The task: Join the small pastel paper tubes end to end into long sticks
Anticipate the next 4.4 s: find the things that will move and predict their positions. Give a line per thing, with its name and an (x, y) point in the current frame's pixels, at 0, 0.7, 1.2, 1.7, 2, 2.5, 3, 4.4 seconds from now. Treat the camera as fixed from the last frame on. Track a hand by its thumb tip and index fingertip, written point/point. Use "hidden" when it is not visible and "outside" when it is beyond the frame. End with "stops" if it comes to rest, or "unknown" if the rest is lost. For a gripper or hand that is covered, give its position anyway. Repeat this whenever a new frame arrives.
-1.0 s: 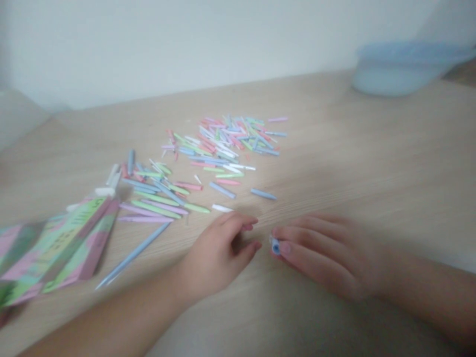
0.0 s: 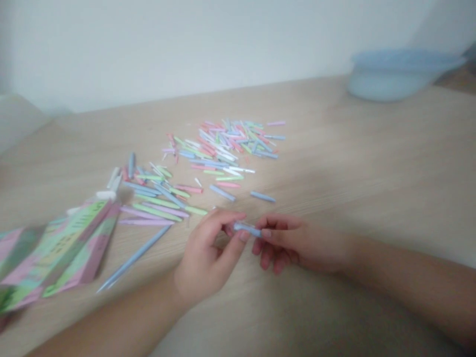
blue pen barrel with clip: (247, 230) (241, 223) (239, 220) (240, 219) (241, 224) (245, 228) (253, 223) (251, 217)
small blue plunger piece: hidden (265, 237) (260, 238) (282, 186) (288, 170) (303, 158) stops
left hand: (243, 231)/(245, 218) (225, 221)/(230, 205) (221, 214)/(226, 202) (222, 212)/(228, 202) (227, 212)/(235, 200) (234, 215)/(233, 212) (238, 213)/(230, 216) (238, 212)/(233, 213)
right hand: (261, 232)/(263, 236) (261, 230)/(260, 233) (260, 239)/(259, 237) (291, 192)/(275, 181) (293, 173)/(282, 162) (287, 186)/(276, 178) (271, 216)/(266, 218) (271, 224)/(259, 201)

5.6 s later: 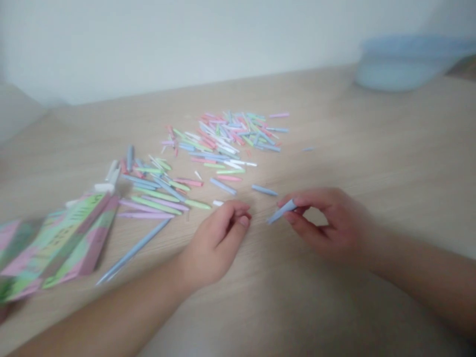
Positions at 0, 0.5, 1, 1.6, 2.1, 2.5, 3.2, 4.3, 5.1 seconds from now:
blue pen barrel with clip: (282, 211) hidden hidden (273, 228) (273, 223) (272, 221) (249, 220) hidden hidden
short thin blue tube piece: hidden hidden hidden hidden hidden hidden (282, 224) (269, 232) (267, 245)
left hand: (245, 218)/(249, 212) (252, 229)/(254, 219) (252, 230)/(254, 220) (253, 231)/(254, 221) (253, 231)/(255, 221) (258, 240)/(259, 216) (239, 225)/(243, 215) (255, 235)/(265, 224) (259, 246)/(268, 248)

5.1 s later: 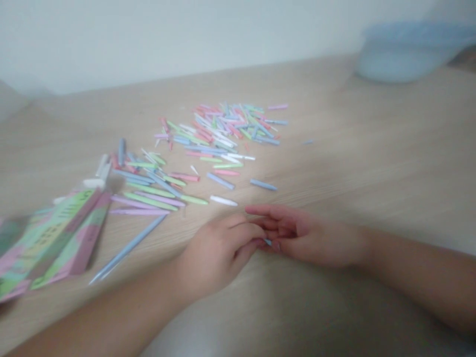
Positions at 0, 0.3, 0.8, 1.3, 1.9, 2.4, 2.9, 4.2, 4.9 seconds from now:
blue pen barrel with clip: hidden hidden hidden hidden hidden (242, 229) (229, 222) stops
small blue plunger piece: (309, 142) (309, 142) (309, 142) (309, 142) (311, 145) (316, 146) (278, 183) hidden (256, 226)
short thin blue tube piece: (268, 242) (269, 237) (276, 202) (290, 159) stops
left hand: (258, 242)/(268, 243) (252, 237)/(259, 240) (252, 227)/(254, 230) (254, 229)/(256, 234) (255, 228)/(256, 231) (253, 227)/(255, 230) (245, 218)/(248, 222) (250, 222)/(248, 231) (252, 219)/(242, 232)
right hand: (269, 252)/(246, 214) (272, 253)/(253, 216) (283, 208)/(281, 209) (315, 150)/(310, 138) (309, 144)/(304, 144) (312, 146)/(310, 152) (278, 183)/(277, 184) (257, 228)/(252, 232) (256, 235)/(248, 235)

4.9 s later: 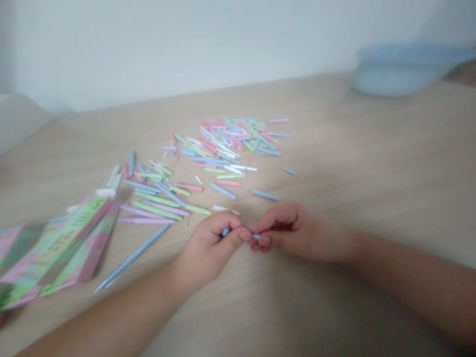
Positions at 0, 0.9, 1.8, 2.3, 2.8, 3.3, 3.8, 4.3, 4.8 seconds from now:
blue pen barrel with clip: (228, 232) hidden hidden (225, 244) (223, 237) (235, 235) (253, 215) (266, 211) (263, 211)
small blue plunger piece: (256, 236) (253, 246) (253, 246) (246, 243) (243, 253) (246, 249) hidden hidden hidden
left hand: (253, 229)/(244, 242) (252, 230)/(245, 255) (247, 233)/(237, 254) (232, 232)/(234, 224) (230, 204)/(224, 209) (233, 203)/(222, 212) (243, 211)/(237, 213) (233, 209)/(242, 206) (237, 215)/(244, 205)
right hand: (257, 245)/(250, 245) (254, 255)/(257, 257) (254, 263)/(253, 257) (252, 246)/(249, 248) (258, 259)/(251, 257) (257, 258)/(257, 260) (270, 215)/(257, 207) (274, 209)/(268, 208) (274, 212)/(270, 208)

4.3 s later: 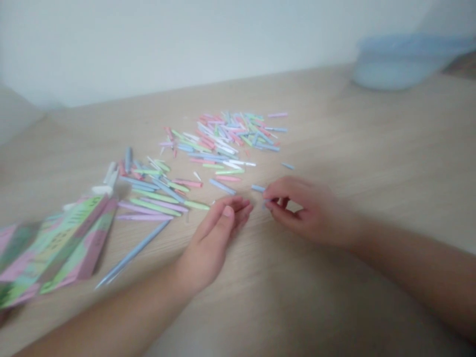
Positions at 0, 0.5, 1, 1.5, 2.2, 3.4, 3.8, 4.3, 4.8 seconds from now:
blue pen barrel with clip: (266, 205) (263, 205) (255, 218) (248, 241) (248, 271) (264, 279) (275, 282) hidden hidden
blue tapered tube: (259, 188) (259, 188) (259, 188) (261, 188) (274, 170) (256, 168) (230, 150) (238, 148) (222, 142)
left hand: (233, 204)/(242, 200) (237, 209)/(244, 200) (258, 229)/(256, 202) (257, 242)/(246, 260) (262, 273)/(241, 283) (275, 285)/(254, 288) (283, 292)/(257, 290) (261, 287)/(261, 290) (262, 285)/(258, 289)
right hand: (273, 203)/(268, 202) (274, 206)/(270, 202) (266, 223)/(261, 225) (270, 190)/(265, 182) (278, 177)/(271, 174) (249, 164)/(249, 166) (228, 155)/(232, 155) (241, 149)/(240, 152) (221, 146)/(225, 147)

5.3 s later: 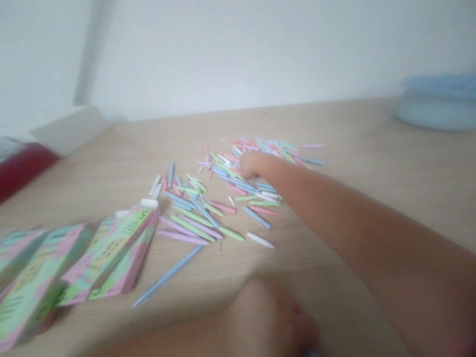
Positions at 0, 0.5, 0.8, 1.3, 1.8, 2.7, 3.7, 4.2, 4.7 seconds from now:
blue pen barrel with clip: hidden (313, 354) (313, 353) (316, 352) (316, 352) (306, 349) (302, 349) (304, 348) (279, 286)
blue tapered tube: (256, 166) (257, 163) (254, 163) (246, 167) (249, 172) (330, 184) (310, 185) (310, 184) (338, 223)
left hand: outside/(289, 351) outside/(291, 353) outside/(293, 351) outside/(292, 349) outside/(292, 353) outside outside outside (308, 311)/(288, 305)
right hand: (240, 178)/(243, 173) (258, 177)/(261, 173) (253, 173)/(254, 165) (247, 177)/(248, 170) (251, 181)/(251, 174) (322, 189)/(316, 193) (304, 185)/(307, 190) (301, 186)/(305, 188) (304, 218)/(327, 232)

